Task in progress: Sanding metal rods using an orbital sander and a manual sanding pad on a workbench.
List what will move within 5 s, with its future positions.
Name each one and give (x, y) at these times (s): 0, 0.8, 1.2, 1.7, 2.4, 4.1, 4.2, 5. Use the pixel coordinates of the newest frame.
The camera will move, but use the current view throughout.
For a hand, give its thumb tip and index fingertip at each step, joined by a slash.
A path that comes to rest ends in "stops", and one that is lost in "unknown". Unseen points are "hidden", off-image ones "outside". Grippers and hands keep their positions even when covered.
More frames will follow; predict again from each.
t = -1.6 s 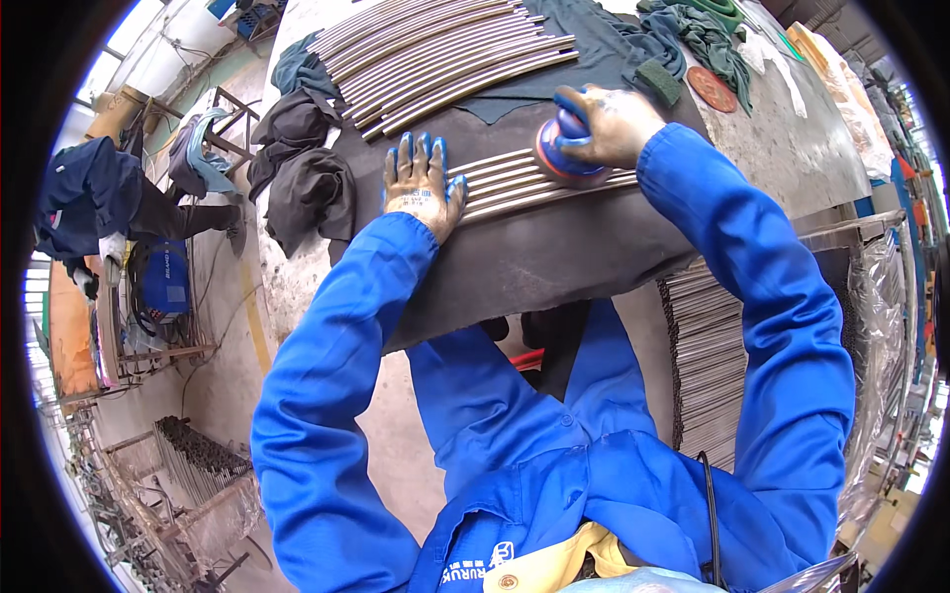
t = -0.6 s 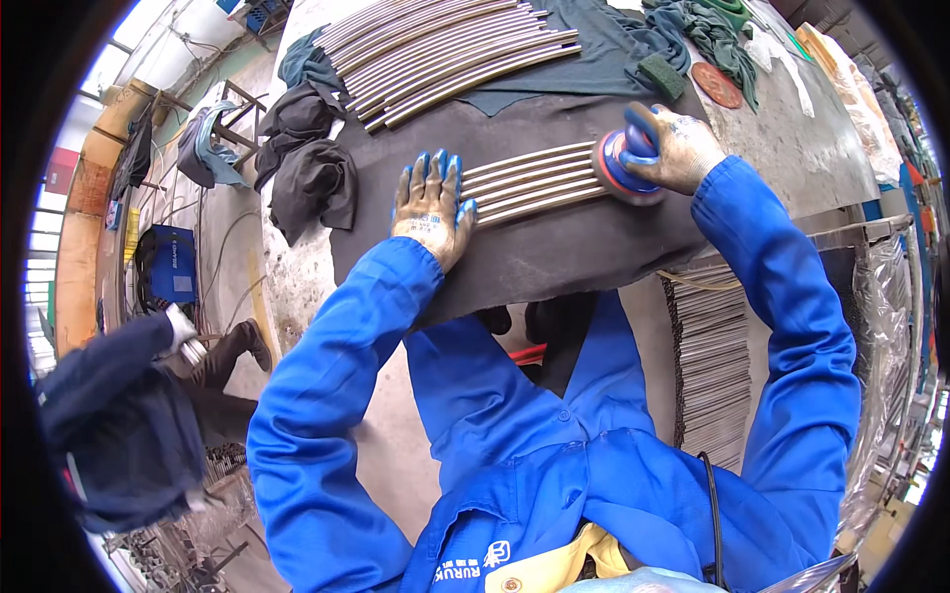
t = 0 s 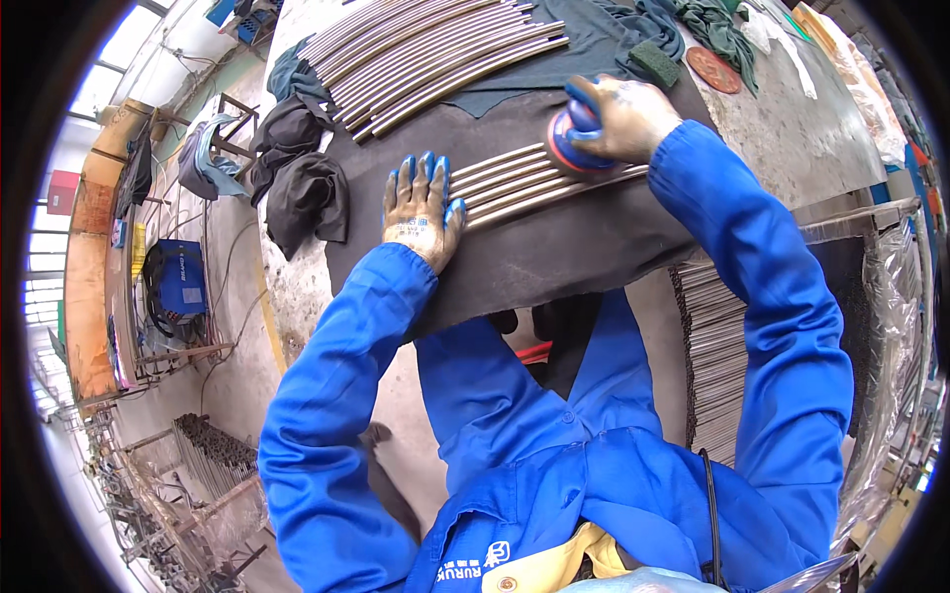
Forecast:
blue and orange orbital sander: (583, 138) (602, 124) (589, 130) (545, 122) (590, 114) (594, 123) (593, 121) (711, 190)
small bunch of metal rods: (515, 182) (514, 176) (513, 173) (501, 169) (514, 163) hidden hidden (531, 173)
right hand: (582, 135)/(578, 88) (606, 116)/(608, 76) (592, 124)/(591, 80) (542, 118)/(544, 69) (576, 103)/(580, 62) (603, 133)/(594, 85) (598, 131)/(590, 83) (718, 212)/(726, 158)

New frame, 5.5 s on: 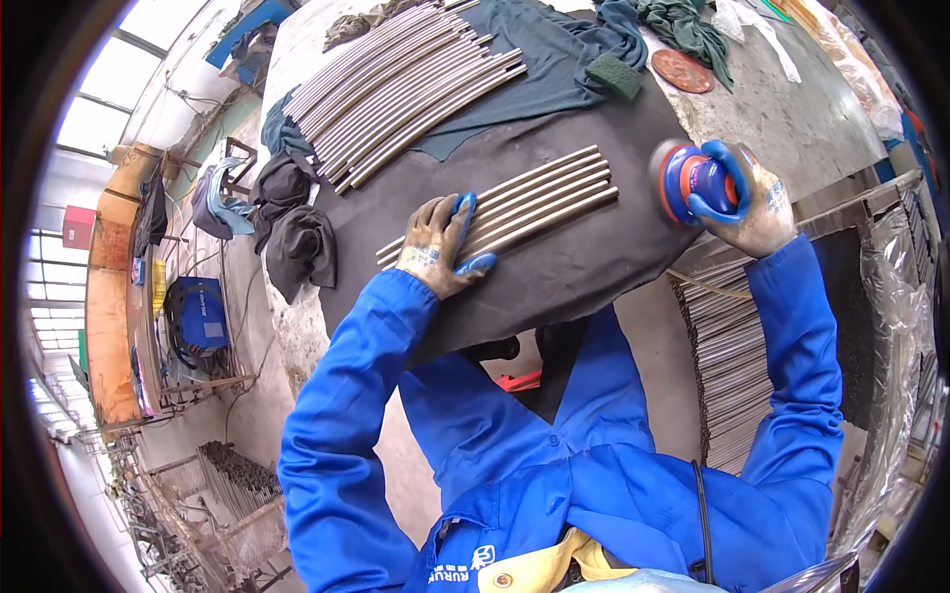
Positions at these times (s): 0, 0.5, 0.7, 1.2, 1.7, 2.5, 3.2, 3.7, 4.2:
blue and orange orbital sander: (695, 184) (694, 185) (699, 181) (647, 172) (546, 176) (536, 154) (558, 164) (545, 174) (554, 178)
small bunch of metal rods: (502, 212) (507, 218) (503, 222) (503, 223) (489, 230) (488, 219) (488, 210) (481, 216) (482, 217)
left hand: (481, 260)/(469, 200) (442, 267)/(423, 214) (398, 267)/(372, 234) (402, 250)/(378, 219) (440, 248)/(410, 205) unknown
right hand: (699, 209)/(706, 147) (706, 207)/(712, 148) (705, 208)/(714, 148) (660, 187)/(660, 119) (551, 187)/(535, 133) (536, 153)/(530, 109) (559, 165)/(552, 116) (549, 170)/(537, 123) (556, 169)/(544, 121)

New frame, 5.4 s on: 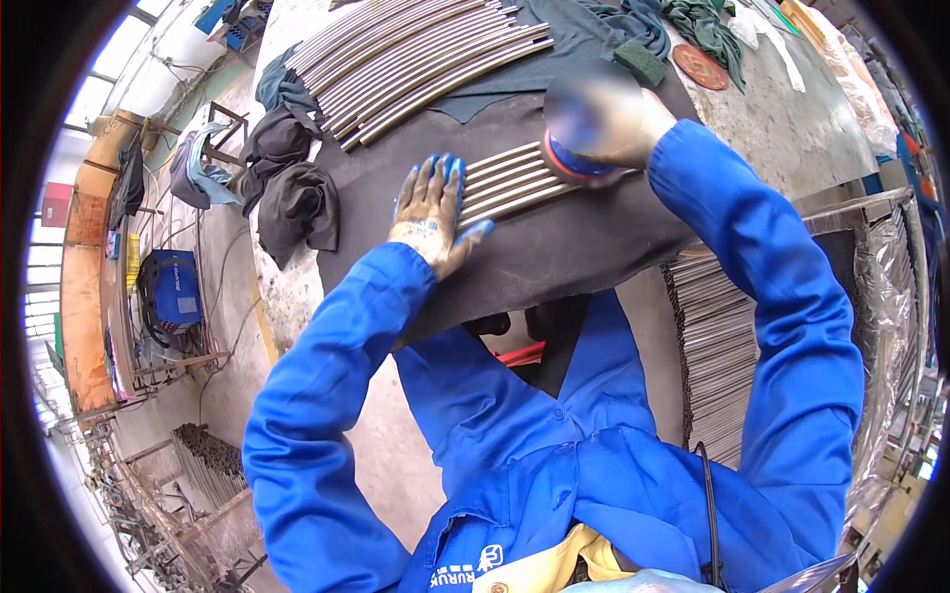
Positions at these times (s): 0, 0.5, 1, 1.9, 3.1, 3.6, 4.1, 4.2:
blue and orange orbital sander: (580, 145) (622, 145) (593, 130) (524, 130) (554, 157) (633, 126) (691, 136) (689, 137)
left hand: (477, 221)/(454, 164) (487, 250)/(469, 186) (473, 223)/(463, 171) (466, 182)/(446, 142) (489, 197)/(477, 149) (500, 202)/(487, 144) (500, 214)/(488, 152) (499, 214)/(490, 152)
right hand: (585, 143)/(575, 92) (626, 147)/(621, 98) (595, 133)/(588, 83) (518, 131)/(513, 83) (547, 144)/(540, 94) (635, 132)/(637, 84) (700, 148)/(705, 101) (696, 149)/(706, 103)

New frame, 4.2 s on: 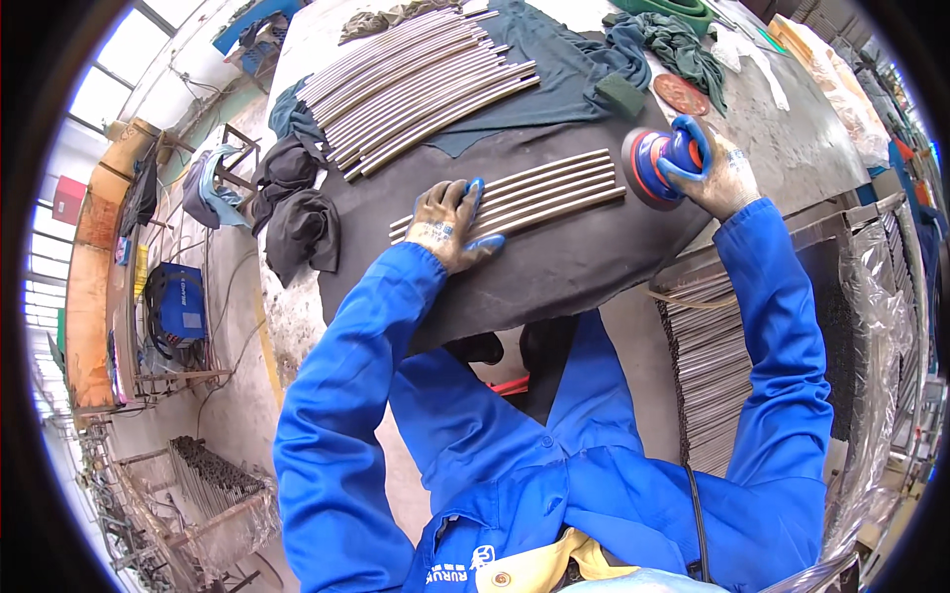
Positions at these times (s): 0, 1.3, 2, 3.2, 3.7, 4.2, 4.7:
blue and orange orbital sander: (663, 162) (563, 166) (562, 158) (566, 164) (594, 162) (515, 169) (495, 164)
small bunch of metal rods: (511, 202) (498, 211) (499, 205) hidden (502, 205) (495, 200) (488, 196)
left hand: (486, 243)/(478, 185) (450, 237)/(433, 194) (450, 223)/(433, 180) unknown
right hand: (671, 172)/(678, 127) (570, 171)/(560, 125) (560, 161)/(561, 117) (574, 163)/(569, 117) (598, 160)/(597, 116) (515, 171)/(512, 124) (494, 167)/(489, 125)

